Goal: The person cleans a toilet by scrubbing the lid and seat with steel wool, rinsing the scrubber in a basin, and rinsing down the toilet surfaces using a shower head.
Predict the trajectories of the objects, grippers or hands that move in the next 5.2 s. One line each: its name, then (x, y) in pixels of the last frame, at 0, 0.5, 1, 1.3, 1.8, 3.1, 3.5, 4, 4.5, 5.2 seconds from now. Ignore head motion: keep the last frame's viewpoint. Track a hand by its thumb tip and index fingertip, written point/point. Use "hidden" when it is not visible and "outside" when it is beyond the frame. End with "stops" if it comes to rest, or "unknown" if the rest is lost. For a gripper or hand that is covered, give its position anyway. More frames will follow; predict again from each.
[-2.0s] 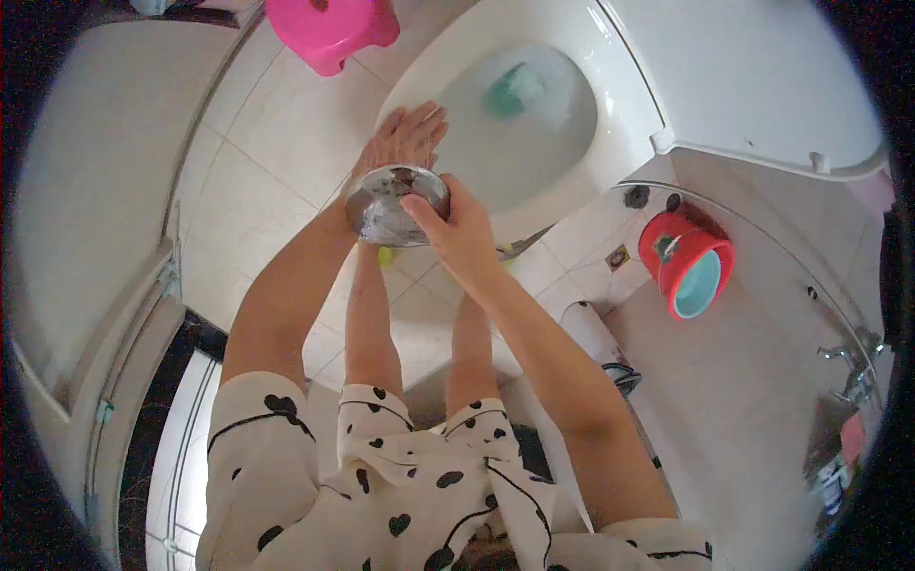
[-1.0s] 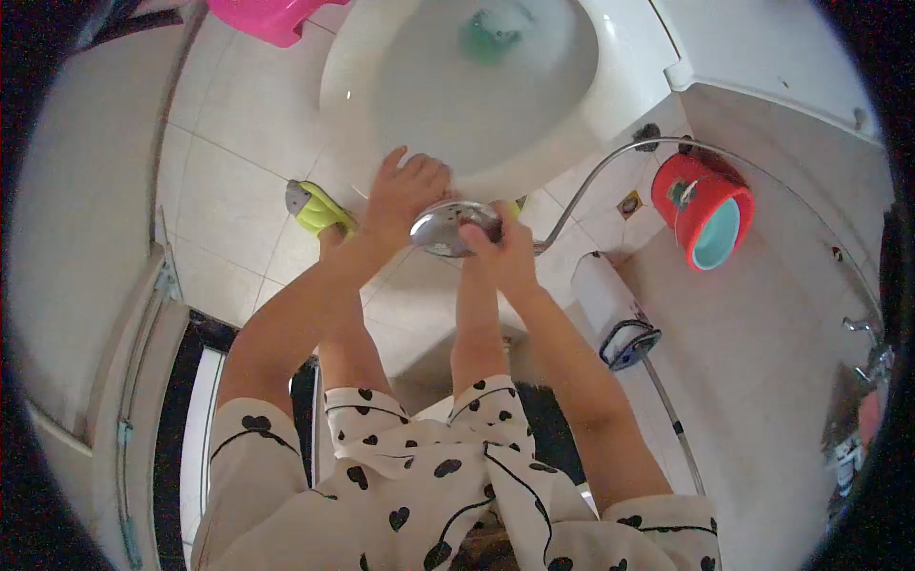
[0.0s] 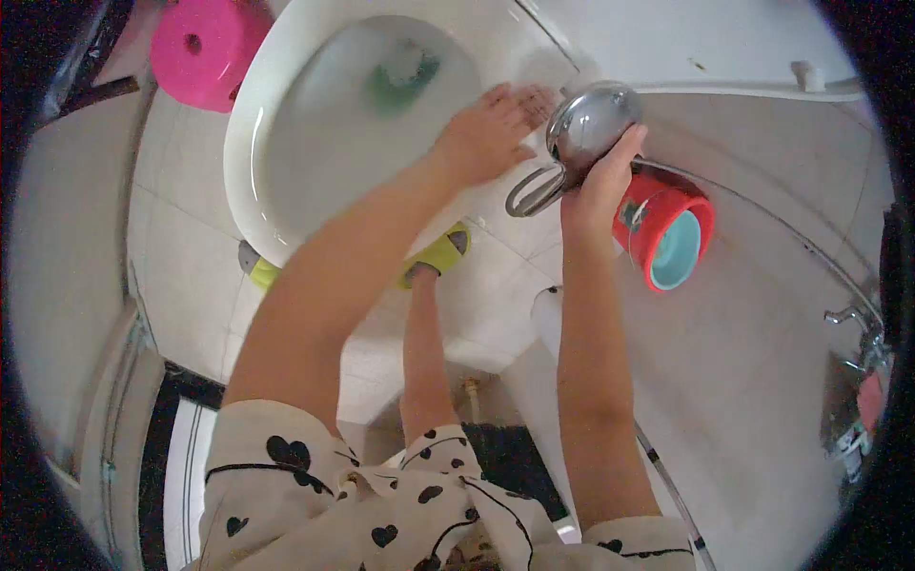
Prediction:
chrome handheld shower head: (590, 128) (591, 39) (634, 67) (616, 151) (386, 287) (412, 92) (269, 291) (305, 341) (534, 517) hidden
white toilet seat: (375, 131) (375, 131) (375, 131) (375, 131) (375, 131) (375, 131) (375, 131) (375, 131) (388, 103) outside
left hand: (531, 151)/(550, 108) outside (509, 21)/outside (551, 137)/(566, 94) (400, 237)/(400, 199) (300, 73)/(294, 25) (296, 203)/(295, 176) (305, 273)/(297, 267) (431, 473)/(327, 431) unknown
right hand: (643, 127)/(609, 111) (653, 34)/(600, 29) (691, 70)/(650, 59) (671, 149)/(638, 141) (400, 278)/(409, 263) (463, 59)/(443, 105) (268, 277)/(306, 275) (306, 336)/(338, 328) (631, 515)/(592, 489) unknown

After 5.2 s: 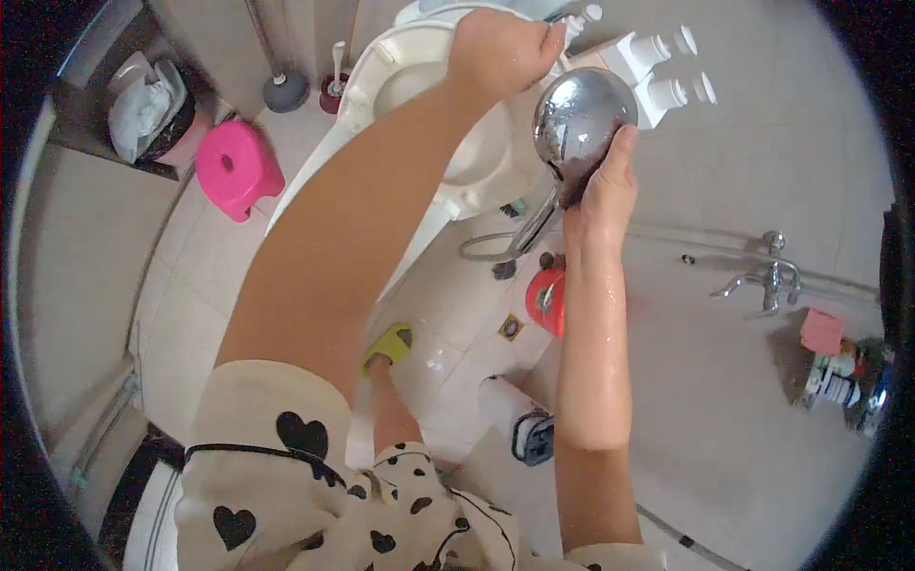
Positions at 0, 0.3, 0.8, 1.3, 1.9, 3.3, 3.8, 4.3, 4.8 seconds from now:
chrome handheld shower head: (583, 121) (586, 96) (524, 48) (489, 28) (468, 24) (604, 106) (578, 174) (570, 202) (574, 195)
left hand: (560, 36)/(527, 46) (561, 35)/(543, 34) (514, 72)/(523, 29) (463, 69)/(447, 27) (450, 62)/(416, 26) (500, 79)/(489, 30) (503, 168)/(526, 146) (532, 187)/(549, 158) (530, 172)/(544, 151)
right hand: (635, 126)/(599, 119) (635, 100)/(598, 91) (558, 45)/(542, 49) (526, 18)/(510, 30) (493, 12)/(481, 34) (638, 112)/(616, 106) (607, 179)/(589, 173) (596, 208)/(580, 200) (601, 201)/(583, 193)

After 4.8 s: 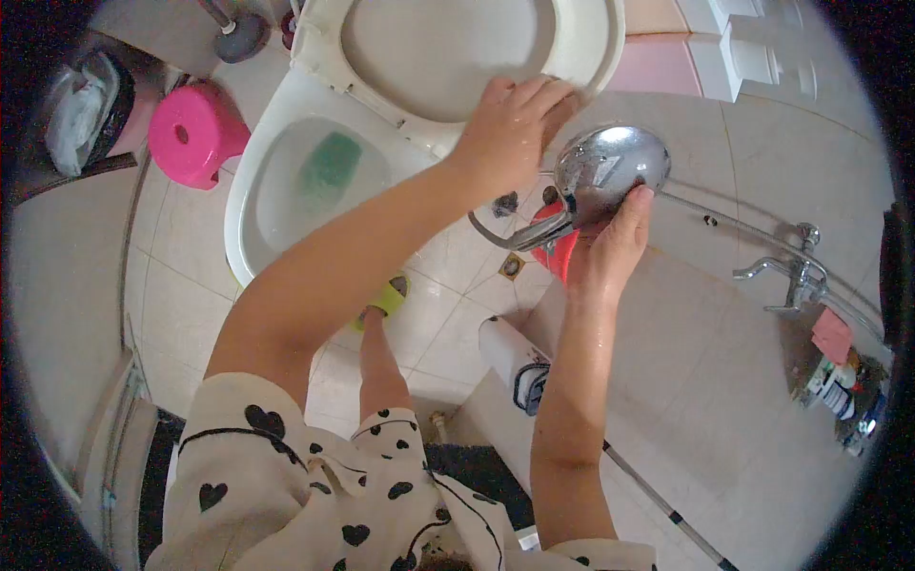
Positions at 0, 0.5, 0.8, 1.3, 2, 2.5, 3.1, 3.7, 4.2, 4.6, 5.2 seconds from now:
chrome handheld shower head: (610, 171) (593, 191) (570, 183) (556, 187) (550, 156) (533, 148) (468, 165) (402, 153) (372, 150) (368, 166) (370, 155)
left hand: (549, 133)/(571, 105) (573, 183)/(548, 109) (547, 171)/(521, 121) (561, 164)/(560, 120) (504, 161)/(525, 128) (535, 121)/(530, 101) (468, 139)/(472, 125) (408, 125)/(390, 90) (403, 128)/(382, 95) (383, 139)/(374, 106) (377, 113)/(355, 82)
right hand: (648, 189)/(622, 168) (626, 204)/(609, 185) (602, 193)/(585, 186) (584, 198)/(578, 182) (580, 165)/(565, 158) (567, 158)/(549, 153) (495, 170)/(489, 161) (422, 150)/(422, 143) (385, 151)/(391, 143) (376, 167)/(389, 159) (385, 157)/(389, 149)

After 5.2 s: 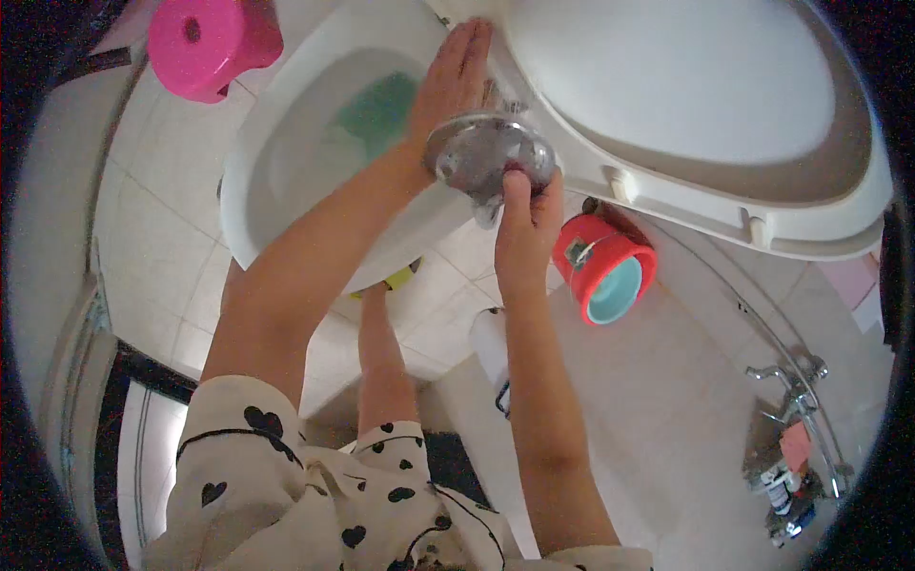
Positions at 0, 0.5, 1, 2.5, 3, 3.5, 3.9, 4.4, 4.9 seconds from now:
chrome handheld shower head: (489, 154) (490, 122) (440, 60) (771, 25) (775, 63) (750, 54) hidden hidden hidden
left hand: (497, 84)/(482, 30) (518, 42)/outside (489, 39)/outside outside outside outside unknown
right hand: (516, 170)/(517, 154) (523, 143)/(527, 125) (475, 87)/(487, 82) unknown

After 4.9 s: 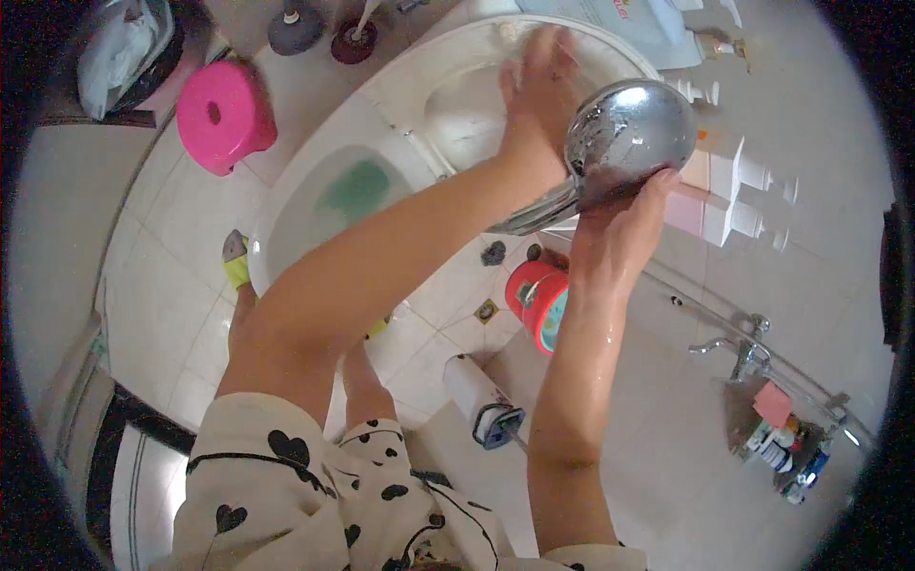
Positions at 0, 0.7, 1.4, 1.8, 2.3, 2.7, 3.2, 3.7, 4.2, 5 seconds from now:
chrome handheld shower head: (629, 137) (616, 185) (495, 191) (437, 194) (389, 169) (367, 166) (370, 195) (391, 206) (375, 276) (398, 228)
left hand: (600, 108)/(569, 36) (566, 109)/(552, 47) (496, 164)/(495, 127) (404, 179)/(433, 179) (357, 158)/(385, 162) (339, 162)/(378, 153) (333, 195)/(371, 191) (354, 194)/(371, 200) (380, 163)/(386, 167) (379, 187)/(398, 188)
right hand: (678, 172)/(649, 140) (659, 214)/(631, 182) (536, 203)/(509, 194) (470, 197)/(448, 193) (373, 236)/(388, 219) (338, 304)/(355, 262) (397, 213)/(413, 199) (407, 205)/(389, 222) (398, 260)/(378, 279) (420, 218)/(404, 241)

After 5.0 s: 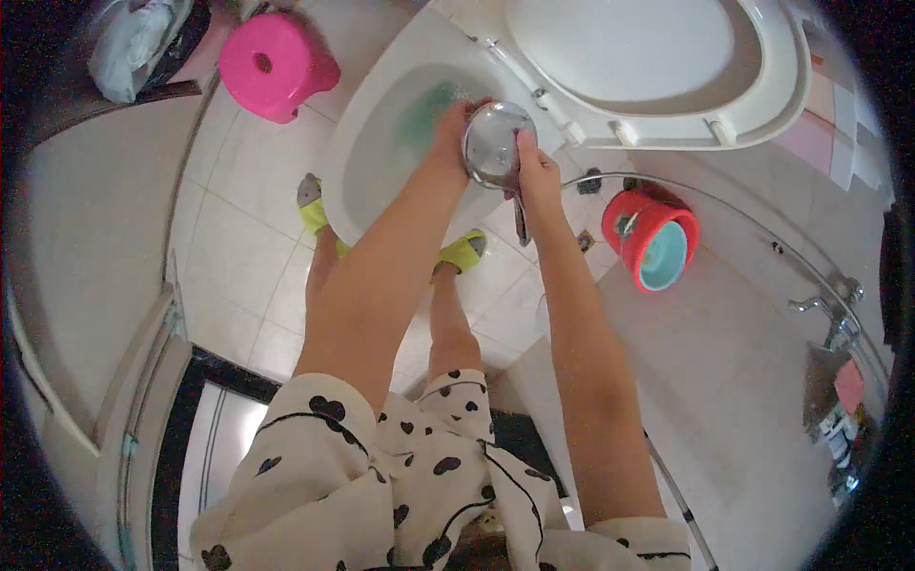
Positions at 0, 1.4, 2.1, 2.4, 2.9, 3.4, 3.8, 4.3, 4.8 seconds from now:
chrome handheld shower head: (499, 144) (484, 126) (521, 140) (516, 139) (531, 133) (524, 133) (517, 135) (544, 139) (550, 157)
left hand: (469, 101)/(492, 101) (486, 83)/(482, 50) (520, 105)/(523, 75) (517, 97)/(524, 77) (522, 79)/(510, 76) (521, 81)/(507, 79) (520, 88)/(509, 82) (535, 89)/(511, 87) (539, 90)/(514, 98)
right hand: (525, 131)/(507, 160) (491, 129)/(498, 127) (532, 145)/(532, 145) (527, 142)/(531, 140) (549, 139)/(543, 138) (543, 137)/(537, 140) (535, 136)/(531, 138) (561, 144)/(555, 143) (569, 160)/(561, 164)

